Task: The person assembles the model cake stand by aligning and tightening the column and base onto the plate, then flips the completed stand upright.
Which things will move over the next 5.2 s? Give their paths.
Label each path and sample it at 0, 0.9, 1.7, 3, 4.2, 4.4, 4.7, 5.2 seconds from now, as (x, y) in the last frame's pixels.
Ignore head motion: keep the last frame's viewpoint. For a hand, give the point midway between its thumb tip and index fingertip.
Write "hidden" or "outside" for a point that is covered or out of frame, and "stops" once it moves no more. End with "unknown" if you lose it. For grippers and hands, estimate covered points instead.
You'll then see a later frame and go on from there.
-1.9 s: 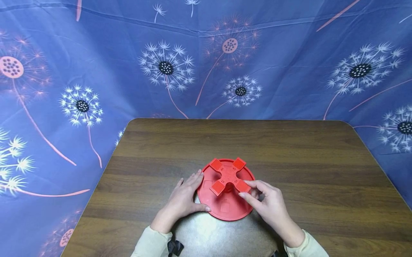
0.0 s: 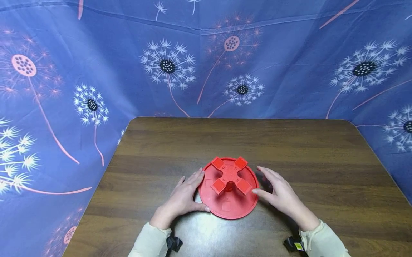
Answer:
red model cake stand: (229, 187) (229, 187) (233, 188) (238, 180) (238, 174) stops
left hand: (211, 193) (209, 189) (211, 190) (210, 181) (206, 176) stops
right hand: (260, 181) (256, 192) (265, 193) (273, 186) (275, 188) (276, 185) stops

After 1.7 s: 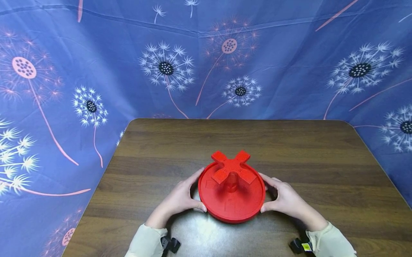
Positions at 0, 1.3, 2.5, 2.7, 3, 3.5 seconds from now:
red model cake stand: (232, 188) (236, 180) (236, 174) stops
left hand: (209, 190) (208, 182) (205, 176) stops
right hand: (263, 193) (271, 187) (273, 188) (274, 185) stops

